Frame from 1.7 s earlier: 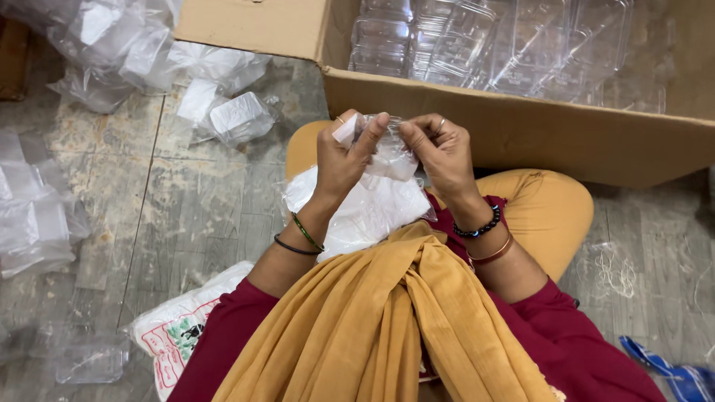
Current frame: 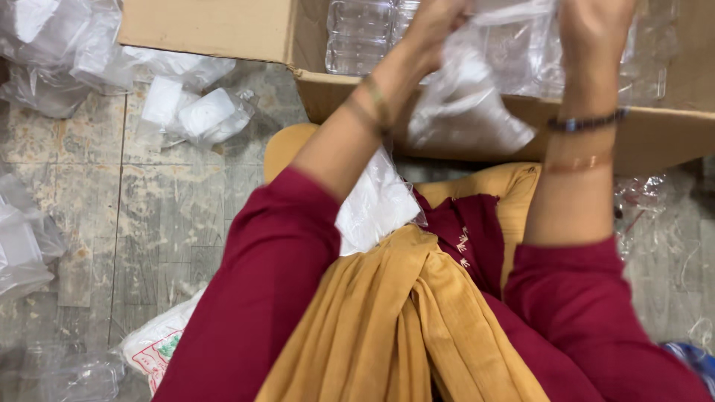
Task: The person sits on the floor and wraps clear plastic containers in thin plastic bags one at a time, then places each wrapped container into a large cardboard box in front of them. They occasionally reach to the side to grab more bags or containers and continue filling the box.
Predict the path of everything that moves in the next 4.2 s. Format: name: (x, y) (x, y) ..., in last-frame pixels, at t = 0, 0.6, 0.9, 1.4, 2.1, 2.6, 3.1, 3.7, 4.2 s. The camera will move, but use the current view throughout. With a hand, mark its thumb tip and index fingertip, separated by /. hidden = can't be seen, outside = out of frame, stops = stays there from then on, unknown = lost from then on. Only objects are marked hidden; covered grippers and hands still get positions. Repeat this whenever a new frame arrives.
thin clear plastic bag: (497, 33) (280, 193) (267, 210) (219, 179) (242, 144) stops
clear plastic container: (516, 47) (289, 186) (277, 208) (224, 181) (244, 144) stops
thin clear plastic bag: (464, 112) (287, 254) (233, 283) (228, 239) (291, 142) (356, 135) (366, 144) (398, 207) (410, 22)
left hand: outside (267, 175)/(280, 174) (246, 184)/(265, 185) (179, 167)/(197, 161) (262, 80)/(292, 74) (362, 111)/(359, 115) (372, 120)/(369, 132) (346, 170)/(353, 180) (406, 3)/(417, 1)
right hand: outside (305, 157)/(321, 165) (271, 156)/(282, 156) (529, 72)/(544, 69) (462, 55)/outside (391, 117)/(388, 117) (408, 121)/(404, 128) (479, 161)/(472, 148) unknown

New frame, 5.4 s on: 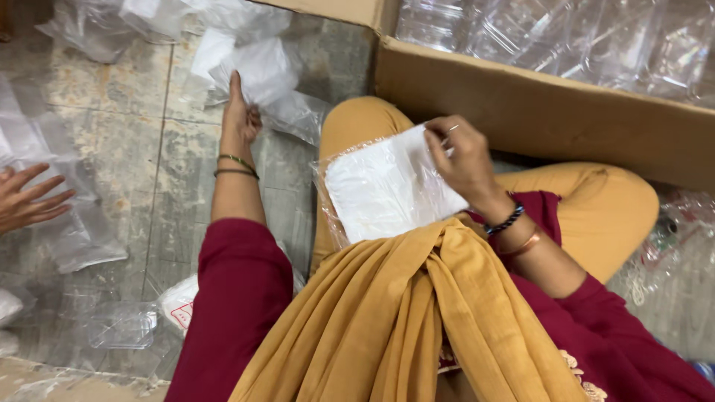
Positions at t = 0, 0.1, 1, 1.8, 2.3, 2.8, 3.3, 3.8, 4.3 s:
clear packet of white bags: (391, 184) (394, 185) (387, 186) (369, 177) (369, 173) (372, 175) (375, 178) (372, 164) (266, 160)
bunch of thin white plastic bags: hidden hidden hidden hidden hidden hidden hidden (468, 146) (517, 180)
left hand: (234, 66)/(251, 87) (244, 63)/(248, 89) (314, 164)/(318, 171) (288, 164)/(297, 170) (302, 165)/(312, 162) (302, 167)/(307, 165) (312, 168)/(319, 161) (304, 169)/(309, 159) (234, 191)/(225, 186)
right hand: (424, 137)/(427, 129) (441, 140)/(446, 133) (447, 200)/(440, 192) (423, 178)/(425, 155) (414, 156)/(422, 151) (431, 170)/(439, 164) (432, 171)/(436, 154) (485, 143)/(486, 140) (535, 121)/(533, 113)

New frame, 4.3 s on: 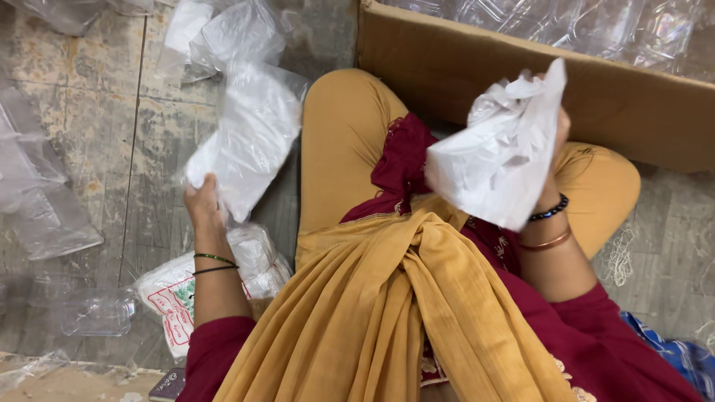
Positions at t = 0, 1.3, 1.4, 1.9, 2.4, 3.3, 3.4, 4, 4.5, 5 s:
clear packet of white bags: (248, 140) (261, 153) stops
bunch of thin white plastic bags: (503, 151) (447, 118) (426, 117) (447, 126) (440, 124) (446, 113) (446, 116) (441, 128) (434, 23) (307, 129)
thin clear plastic bag: hidden hidden hidden hidden hidden hidden hidden (471, 108) outside (361, 87)
left hand: (215, 172)/(206, 168) (432, 97)/(438, 89) (429, 95)/(434, 85) (439, 93)/(442, 91) (436, 86)/(443, 101) (463, 94)/(454, 82) (462, 91)/(450, 87) (460, 84)/(457, 100) outside (338, 53)/(358, 43)
right hand: (521, 89)/(519, 81) (443, 136)/(437, 146) (440, 145)/(435, 142) (473, 96)/(462, 95) (445, 97)/(447, 114) (488, 89)/(486, 88) (492, 92)/(490, 94) (512, 80)/(500, 93) unknown

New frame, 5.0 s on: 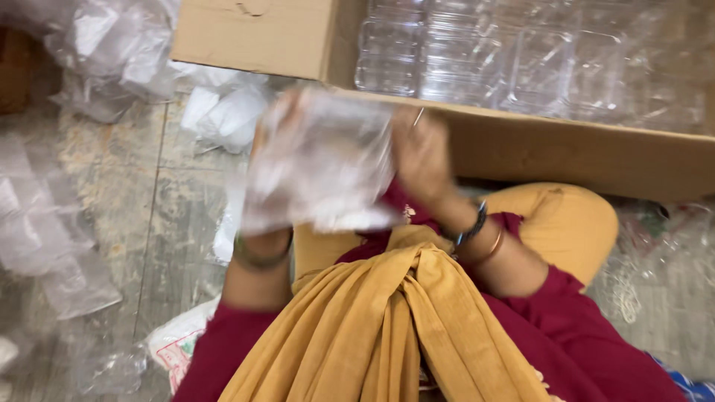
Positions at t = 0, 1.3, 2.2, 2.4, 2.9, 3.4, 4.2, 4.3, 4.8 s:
bunch of thin white plastic bags: (285, 195) (265, 181) (380, 178) (386, 178) (374, 234) (472, 105) (325, 244) (325, 251) (280, 239)
thin clear plastic bag: (330, 156) (255, 128) stops
clear plastic container: (341, 145) (254, 126) stops
thin clear plastic bag: hidden hidden hidden hidden (442, 206) (499, 16) (301, 188) (340, 182) (270, 176)
clear plastic container: hidden hidden hidden hidden hidden hidden (323, 179) (338, 180) (274, 184)
left hand: (306, 132)/(325, 121) (234, 139)/(254, 135) (390, 159)/(380, 154) (397, 154)/(387, 147) (402, 175)/(404, 182) (514, 28)/(512, 25) (303, 164)/(319, 162) (305, 172)/(318, 176) (231, 156)/(255, 155)
right hand: (400, 120)/(396, 118) (318, 165)/(321, 141) (420, 155)/(418, 155) (430, 156)/(428, 156) (492, 163)/(489, 157) (557, 20)/(556, 19) (357, 155)/(362, 167) (346, 165)/(354, 168) (289, 130)/(294, 136)

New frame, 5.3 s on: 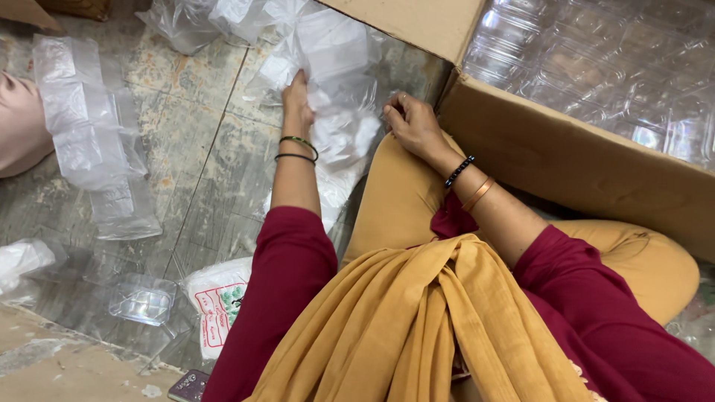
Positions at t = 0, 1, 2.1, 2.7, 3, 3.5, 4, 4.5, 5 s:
bunch of thin white plastic bags: (341, 140) hidden (525, 127) (533, 168) (508, 181) (488, 155) (352, 244) (324, 176) (340, 143)
thin clear plastic bag: hidden hidden hidden (573, 168) (589, 143) (568, 68) (381, 199) (345, 101) (351, 83)
clear plastic container: hidden hidden hidden hidden hidden (567, 69) (385, 192) (345, 99) (354, 81)
left hand: (296, 58)/(304, 63) (363, 31)/(354, 10) (578, 98)/(553, 111) (582, 136)/(570, 154) (596, 74)/(604, 86) (506, 51)/(513, 65) (359, 173)/(370, 180) (322, 88)/(326, 94) (385, 103)/(367, 102)
right hand: (386, 108)/(388, 111) (420, 131)/(423, 122) (605, 105)/(640, 89) (625, 143)/(604, 152) (672, 133)/(674, 119) (600, 110)/(589, 101) (413, 157)/(415, 162) (559, 74)/(569, 68) (534, 92)/(556, 45)

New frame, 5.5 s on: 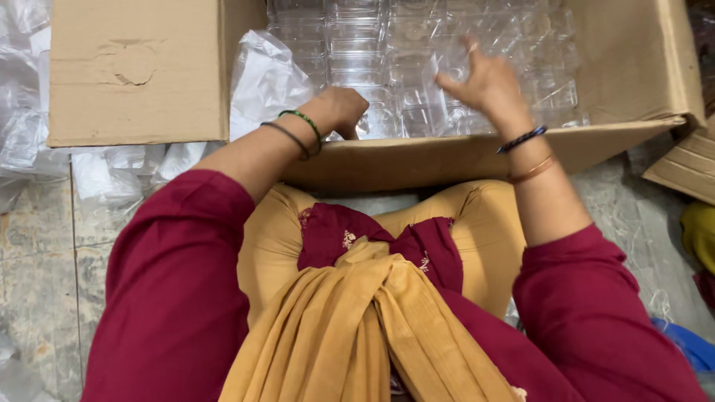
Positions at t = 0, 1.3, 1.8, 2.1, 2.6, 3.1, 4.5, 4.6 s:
bunch of thin white plastic bags: (266, 87) (343, 173) (327, 196) (330, 197) (328, 209) (307, 222) (296, 239) (299, 242)
left hand: (351, 142)/(351, 114) (355, 129)/(352, 127) (366, 154)/(358, 150) (369, 166)/(352, 166) (359, 183)/(363, 181) (362, 203)/(364, 189) (365, 214)/(360, 219) (365, 212)/(367, 216)
right hand: (434, 74)/(464, 30) (386, 134)/(390, 119) (397, 156)/(397, 139) (393, 159)/(391, 152) (401, 171)/(399, 168) (415, 170)/(411, 169) (407, 201)/(401, 203) (407, 195)/(402, 204)

